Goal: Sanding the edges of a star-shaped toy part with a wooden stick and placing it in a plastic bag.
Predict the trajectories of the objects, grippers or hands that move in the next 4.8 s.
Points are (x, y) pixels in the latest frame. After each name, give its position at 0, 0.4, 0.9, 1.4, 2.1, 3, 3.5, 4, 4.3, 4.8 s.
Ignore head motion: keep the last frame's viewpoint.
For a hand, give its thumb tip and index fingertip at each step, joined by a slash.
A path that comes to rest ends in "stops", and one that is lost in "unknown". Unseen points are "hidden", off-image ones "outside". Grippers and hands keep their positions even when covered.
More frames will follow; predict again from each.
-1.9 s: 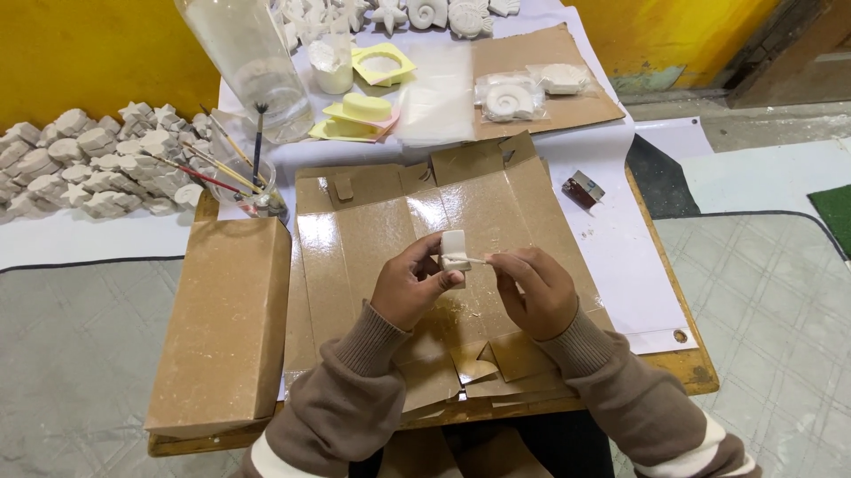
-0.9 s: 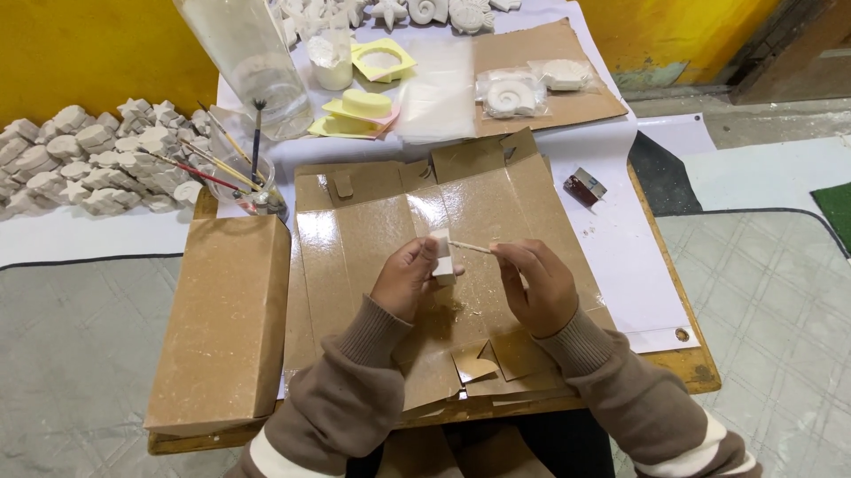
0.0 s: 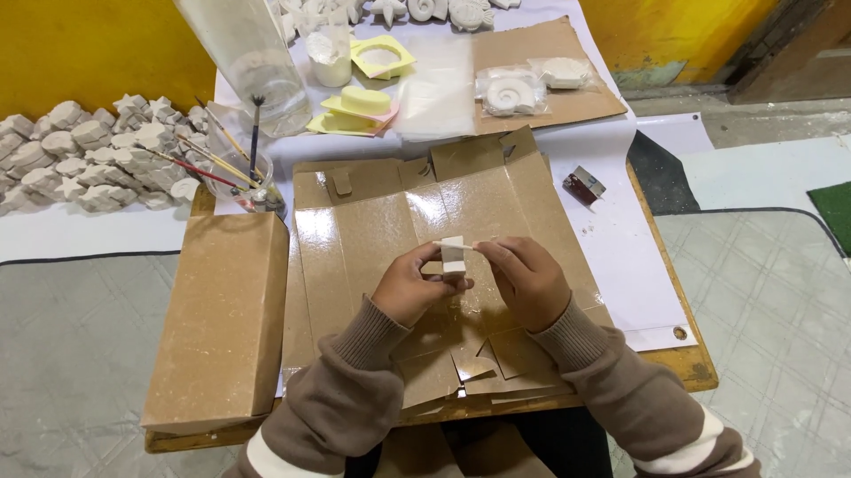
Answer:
white plaster star: (452, 256) (451, 258) (449, 256) (445, 251) (440, 248) (475, 263) (476, 270) (466, 261) (465, 260) (470, 266)
flat wooden stick: (468, 247) (468, 250) (461, 258) (460, 261) (459, 263) (513, 258) (522, 270) (536, 246) (507, 247) (485, 247)
left hand: (464, 294)/(458, 247) (466, 289)/(451, 240) (465, 286)/(450, 236) (464, 280)/(444, 233) (456, 274)/(436, 231) (482, 304)/(467, 240) (480, 288)/(475, 242) (484, 295)/(467, 243) (483, 290)/(464, 241) (487, 296)/(470, 248)
right hand: (491, 249)/(479, 245) (491, 250)/(477, 246) (487, 258)/(471, 253) (487, 262)/(473, 258) (488, 263)/(471, 260) (486, 261)/(480, 252) (483, 264)/(477, 251) (523, 248)/(502, 226) (502, 267)/(497, 229) (503, 249)/(494, 242)

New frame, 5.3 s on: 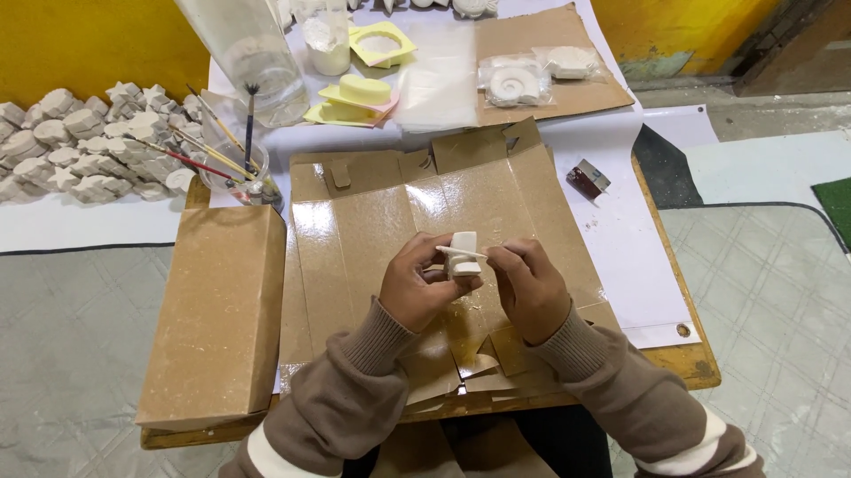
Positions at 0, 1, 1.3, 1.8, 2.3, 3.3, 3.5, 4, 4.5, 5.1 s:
flat wooden stick: (475, 255) (475, 262) (478, 260) (467, 263) (472, 259) (484, 233) (473, 243) (459, 263) (458, 268) (460, 273)
right hand: (495, 253)/(483, 249) (496, 262)/(486, 256) (502, 260)/(492, 255) (498, 260)/(489, 259) (494, 256)/(484, 254) (507, 244)/(496, 231) (496, 247)/(487, 240) (485, 261)/(476, 258) (484, 266)/(474, 263) (487, 269)/(475, 266)

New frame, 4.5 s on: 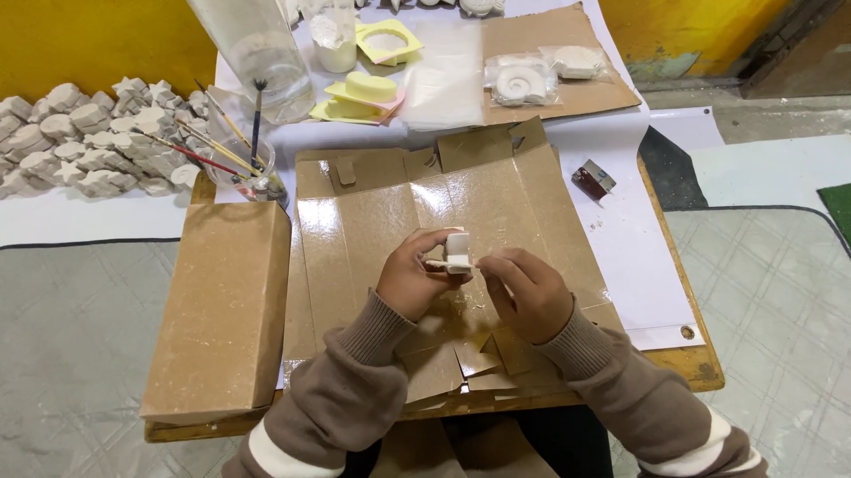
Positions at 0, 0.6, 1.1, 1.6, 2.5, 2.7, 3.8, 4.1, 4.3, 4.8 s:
white plaster star: (457, 252) (458, 254) (458, 253) (445, 235) (453, 243) (455, 239) (470, 263) stops
flat wooden stick: (463, 266) (463, 271) (466, 265) (473, 260) (531, 206) (527, 232) stops
left hand: (470, 279)/(458, 233) (470, 280)/(460, 233) (474, 283)/(463, 236) (464, 266)/(440, 224) (463, 263)/(448, 228) (465, 267)/(452, 228) (487, 298)/(483, 256) (484, 299)/(478, 253) stops
right hand: (489, 264)/(478, 261) (491, 267)/(479, 264) (490, 261)/(480, 258) (499, 261)/(488, 255) (544, 213)/(541, 207) (516, 247)/(501, 201) (523, 280)/(484, 220) (517, 287)/(477, 225) (514, 306)/(469, 259) (521, 294)/(478, 273)

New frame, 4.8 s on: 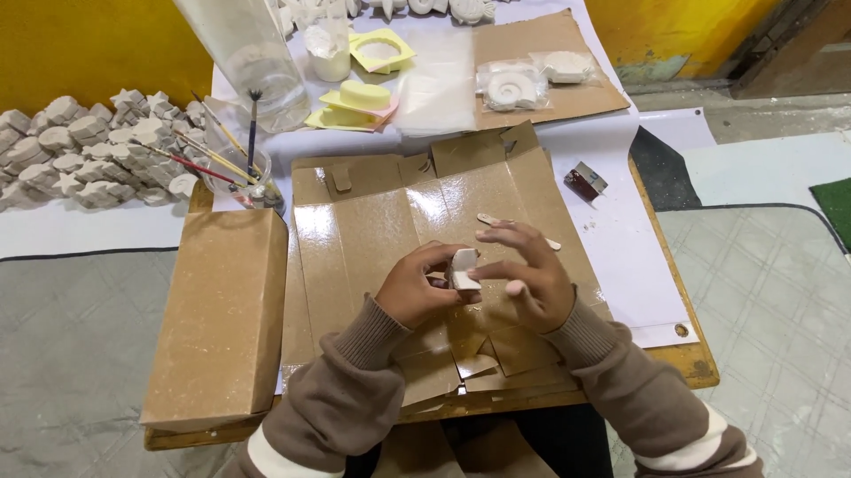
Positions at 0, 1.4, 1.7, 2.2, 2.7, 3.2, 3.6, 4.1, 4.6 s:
white plaster star: (464, 270) (478, 283) (479, 286) (482, 289) (477, 284) (485, 289) stops
left hand: (479, 300)/(472, 251) (480, 290)/(466, 267) (482, 295)/(463, 266) (485, 296)/(470, 272) (472, 282)/(469, 269) (486, 285)/(486, 272) (487, 288)/(487, 273) (488, 288)/(491, 274) (483, 286)/(483, 275)
right hand: (514, 293)/(472, 274) (527, 321)/(473, 273) (531, 321)/(477, 264) (540, 299)/(492, 233) (564, 281)/(510, 269) (532, 304)/(495, 282) (531, 306)/(496, 284) (530, 302)/(498, 285) (488, 281)/(491, 237)

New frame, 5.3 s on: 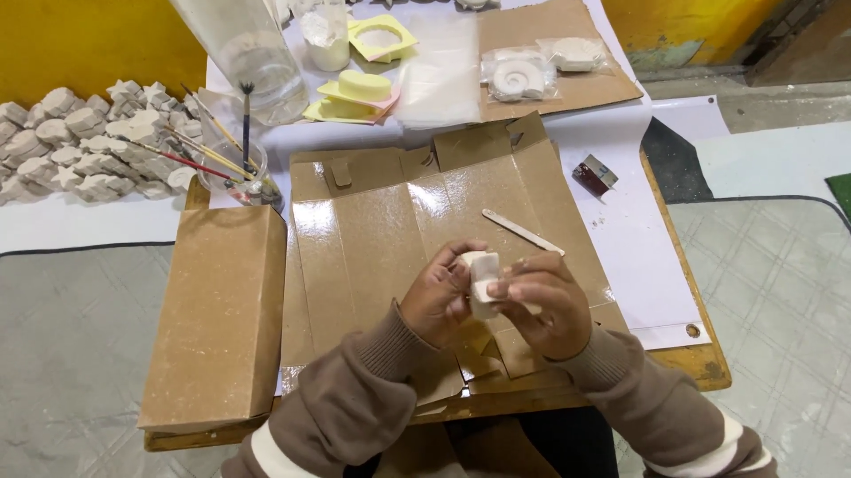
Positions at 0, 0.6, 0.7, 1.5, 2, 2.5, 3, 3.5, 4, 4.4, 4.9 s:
white plaster star: (481, 281) (461, 266) (462, 267) (466, 268) (465, 265) (453, 258) (449, 256) (442, 259) (453, 294) stops
left hand: (462, 260)/(476, 243) (437, 248)/(457, 229) (439, 247)/(458, 230) (445, 243)/(466, 232) (444, 244)/(462, 228) (430, 239)/(449, 220) (425, 237)/(446, 219) (414, 240)/(440, 223) (441, 255)/(471, 257) (451, 260)/(477, 259) (447, 257)/(474, 254)
right hand: (490, 304)/(506, 291) (534, 330)/(489, 281) (554, 324)/(506, 272) (524, 324)/(491, 262) (510, 334)/(464, 275) (513, 337)/(469, 275) (508, 323)/(479, 262) (480, 331)/(452, 268) (521, 334)/(473, 295) (522, 346)/(481, 304) (518, 341)/(471, 288)

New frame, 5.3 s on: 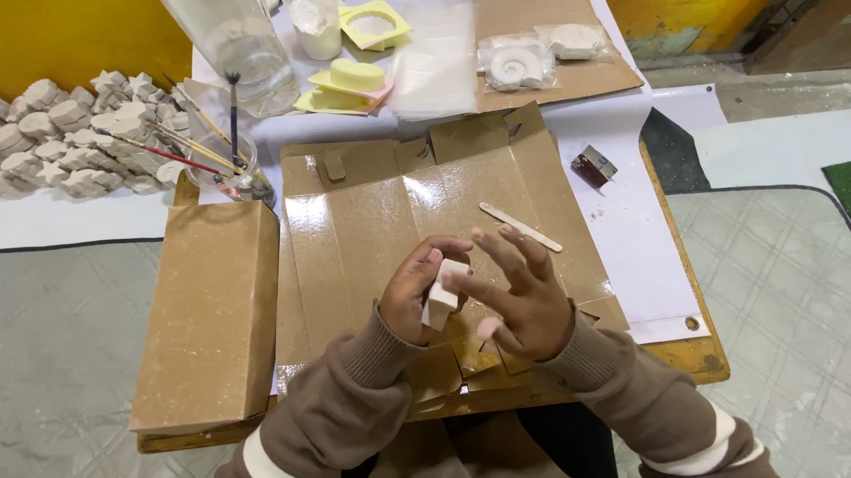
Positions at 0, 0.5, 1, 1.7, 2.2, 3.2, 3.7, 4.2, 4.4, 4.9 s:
white plaster star: (444, 292) (448, 270) (436, 262) (430, 261) (434, 266) (452, 260) (480, 280) (461, 243) (446, 242) (448, 249)
left hand: (436, 250)/(464, 245) (423, 236)/(465, 239) (403, 229)/(457, 216) (395, 232)/(449, 216) (395, 236)/(452, 216) (457, 269)/(462, 233) (512, 301)/(494, 241) (456, 237)/(462, 215) (430, 228)/(448, 220) (435, 236)/(448, 221)
right hand: (481, 341)/(447, 276) (485, 329)/(453, 254) (456, 361)/(422, 285) (454, 363)/(415, 302) (477, 312)/(464, 236) (505, 317)/(467, 253) (472, 273)/(469, 222) (456, 250)/(459, 193) (470, 151)/(463, 110) (469, 74)/(468, 84)

